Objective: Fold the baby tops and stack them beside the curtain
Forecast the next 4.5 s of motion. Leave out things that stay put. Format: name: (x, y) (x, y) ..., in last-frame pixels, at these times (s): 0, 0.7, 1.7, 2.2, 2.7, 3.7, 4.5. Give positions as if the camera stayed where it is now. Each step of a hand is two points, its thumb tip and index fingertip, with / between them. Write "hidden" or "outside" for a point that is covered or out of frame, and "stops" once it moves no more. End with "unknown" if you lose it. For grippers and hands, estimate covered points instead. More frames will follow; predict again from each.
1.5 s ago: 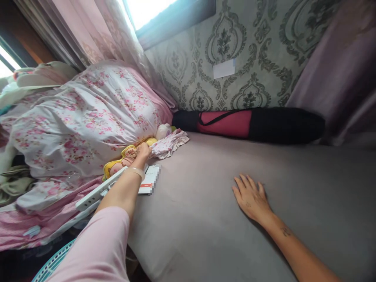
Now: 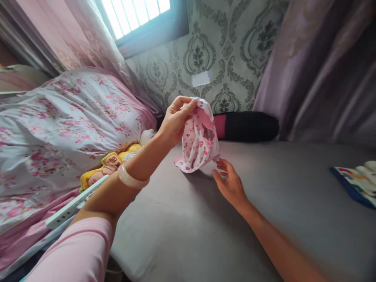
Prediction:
pink heart-print baby top: (199, 137) (211, 155) (240, 193) (239, 194) (240, 194) (235, 169) (237, 150)
right hand: (214, 171)/(218, 160) (240, 154)/(240, 154) (261, 169)/(262, 167) (253, 167)/(252, 165) (250, 167)/(250, 165) (270, 137)/(268, 130) (292, 105)/(285, 110)

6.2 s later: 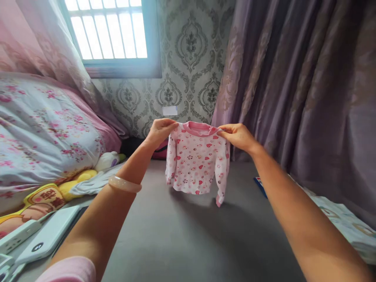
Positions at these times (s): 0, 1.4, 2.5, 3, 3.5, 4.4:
pink heart-print baby top: (196, 159) (201, 152) (203, 162) (196, 245) (196, 268) (195, 232)
left hand: (178, 121)/(178, 124) (184, 122)/(182, 126) (168, 125)/(169, 122) unknown
right hand: (216, 132)/(214, 131) (224, 128)/(222, 129) (245, 129)/(241, 125) (259, 173)/(246, 173) (220, 196)/(219, 198) (212, 183)/(211, 183)

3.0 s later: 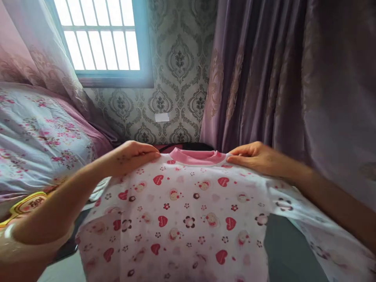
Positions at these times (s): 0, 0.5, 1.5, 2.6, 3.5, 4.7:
pink heart-print baby top: (185, 219) (189, 257) (188, 227) (193, 218) (190, 220) (189, 220)
right hand: (229, 161)/(223, 164) (209, 191)/(209, 193) (203, 181)/(202, 182) (219, 181)/(218, 192) (241, 196)/(243, 200) (253, 193)/(248, 192)

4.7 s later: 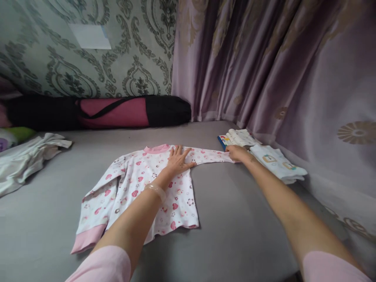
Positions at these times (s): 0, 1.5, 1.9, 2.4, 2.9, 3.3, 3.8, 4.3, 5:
left hand: (196, 163)/(191, 149) (190, 156)/(190, 151) (190, 157)/(189, 150) (174, 157)/(176, 151) (151, 157)/(150, 149) (138, 150)/(139, 148) (111, 167)/(116, 167) (124, 163)/(125, 166) (112, 168)/(110, 167)
right hand: (230, 154)/(225, 153) (200, 146)/(201, 146) (210, 154)/(216, 150) (208, 151)/(210, 145) (161, 155)/(167, 146) (162, 155)/(168, 145) (136, 162)/(138, 154) (131, 162)/(134, 153) (130, 162)/(133, 153)

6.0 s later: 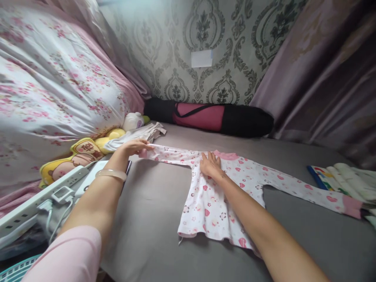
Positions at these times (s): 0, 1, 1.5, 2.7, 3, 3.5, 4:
left hand: (155, 149)/(149, 149) (170, 149)/(171, 149) (184, 151)/(185, 151) (189, 159)/(185, 151) (167, 155)/(165, 149) (167, 160)/(162, 151) (182, 231)/(178, 206)
right hand: (202, 160)/(202, 154) (192, 160)/(193, 153) (188, 164)/(189, 168) (195, 159)/(198, 152) (195, 159)/(198, 152) (210, 162)/(208, 155) (275, 255)/(270, 245)

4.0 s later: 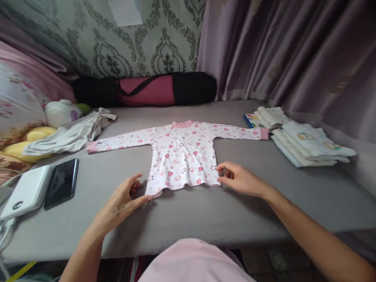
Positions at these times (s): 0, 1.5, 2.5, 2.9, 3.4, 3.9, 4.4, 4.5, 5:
left hand: (148, 193)/(143, 177) (165, 182)/(166, 186) (227, 180)/(224, 183) (227, 188)/(226, 188) (196, 191)/(205, 187) (146, 149)/(145, 154) (154, 146)/(152, 149) (153, 146)/(152, 149) (154, 150)/(155, 147)
right hand: (219, 178)/(216, 174) (219, 152)/(222, 161) (211, 133)/(212, 134) (188, 140)/(189, 131) (198, 172)/(190, 158) (194, 189)/(191, 189) (144, 193)/(145, 193) (147, 189)/(146, 193) (159, 151)/(157, 154)

